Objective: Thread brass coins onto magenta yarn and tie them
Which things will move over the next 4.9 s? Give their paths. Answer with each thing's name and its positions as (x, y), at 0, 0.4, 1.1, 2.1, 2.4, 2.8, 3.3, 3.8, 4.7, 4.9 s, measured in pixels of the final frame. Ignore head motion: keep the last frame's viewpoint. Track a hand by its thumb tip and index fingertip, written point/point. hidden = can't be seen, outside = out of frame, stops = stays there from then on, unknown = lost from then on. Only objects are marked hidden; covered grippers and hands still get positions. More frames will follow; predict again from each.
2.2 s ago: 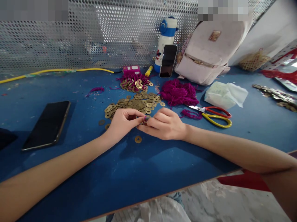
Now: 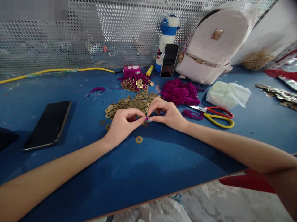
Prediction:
right hand: (148, 120)/(149, 116) (149, 121)/(152, 117) (145, 126)/(147, 125) (148, 115)/(152, 121) (151, 111)/(157, 119) (153, 105)/(156, 115) (143, 121)/(145, 123) (149, 121)/(148, 127) (145, 121)/(151, 124) (150, 113)/(152, 120)

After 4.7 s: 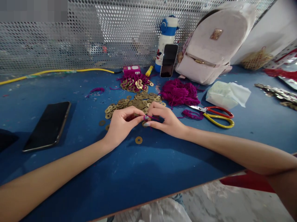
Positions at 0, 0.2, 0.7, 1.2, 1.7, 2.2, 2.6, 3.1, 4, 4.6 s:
left hand: (146, 117)/(146, 119) (148, 120)/(149, 121) (146, 116)/(145, 116) (144, 113)/(144, 113) (146, 117)/(146, 116) (148, 120)/(148, 119) (148, 119)/(149, 119) (146, 118)/(147, 118) (147, 118)/(146, 118) (146, 117)/(147, 115)
right hand: (145, 122)/(151, 124) (149, 113)/(152, 120) (146, 119)/(146, 123) (147, 120)/(151, 119) (144, 125)/(143, 124) (147, 124)/(147, 123) (150, 110)/(151, 112) (150, 109)/(149, 111) (148, 117)/(148, 114) (149, 113)/(151, 114)

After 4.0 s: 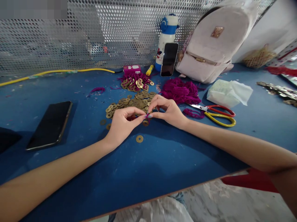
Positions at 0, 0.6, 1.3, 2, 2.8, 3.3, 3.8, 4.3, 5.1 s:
right hand: (148, 116)/(149, 113) (149, 112)/(151, 112) (145, 123)/(147, 123) (143, 127)/(150, 123) (156, 109)/(157, 122) (152, 107)/(152, 118) (149, 120)/(150, 126) (150, 115)/(151, 120) (150, 116)/(152, 121)

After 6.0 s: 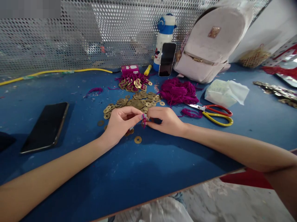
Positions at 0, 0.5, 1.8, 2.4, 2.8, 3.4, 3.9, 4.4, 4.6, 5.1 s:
right hand: (146, 121)/(150, 124) (143, 123)/(148, 124) (146, 122)/(145, 123) (147, 116)/(149, 117) (146, 112)/(150, 114) (145, 125)/(146, 124) (147, 113)/(150, 114) (147, 111)/(147, 111) (146, 113)/(146, 113) (145, 117)/(147, 115)

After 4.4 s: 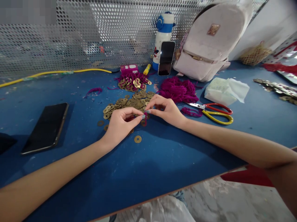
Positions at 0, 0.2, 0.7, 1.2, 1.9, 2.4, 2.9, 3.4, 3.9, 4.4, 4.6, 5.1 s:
left hand: (145, 118)/(145, 117) (145, 117)/(144, 117) (145, 117)/(145, 118) (145, 116)/(144, 116) (141, 114)/(141, 113) (144, 116)/(143, 115) (146, 120)/(145, 117) (146, 122)/(144, 115) (146, 124)/(149, 119) (146, 116)/(146, 117) (144, 113)/(146, 115) (141, 111)/(141, 116)
right hand: (146, 110)/(146, 111) (145, 113)/(146, 112) (144, 117)/(146, 114) (146, 115)/(148, 115) (144, 122)/(144, 121) (143, 126)/(145, 126) (145, 118)/(151, 121) (148, 113)/(151, 120) (152, 109)/(154, 117) (146, 113)/(148, 119) (143, 120)/(146, 122) (149, 121)/(151, 126)

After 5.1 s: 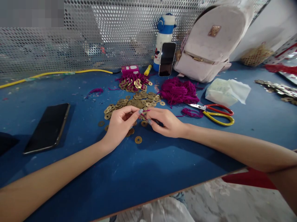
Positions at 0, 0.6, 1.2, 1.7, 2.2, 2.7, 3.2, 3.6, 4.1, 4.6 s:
left hand: (142, 112)/(142, 116) (148, 117)/(145, 121) (147, 118)/(146, 120) (149, 118)/(147, 120) (146, 118)/(147, 120) (146, 117)/(146, 117) (148, 121)/(147, 121) (145, 119)/(145, 120) (148, 119)/(144, 120) (148, 118)/(145, 120)
right hand: (150, 122)/(152, 127) (148, 115)/(149, 120) (144, 122)/(150, 123) (149, 112)/(151, 118) (145, 118)/(150, 125) (146, 122)/(145, 122) (145, 122)/(150, 125) (147, 119)/(145, 118) (145, 124)/(145, 125) (146, 121)/(147, 123)

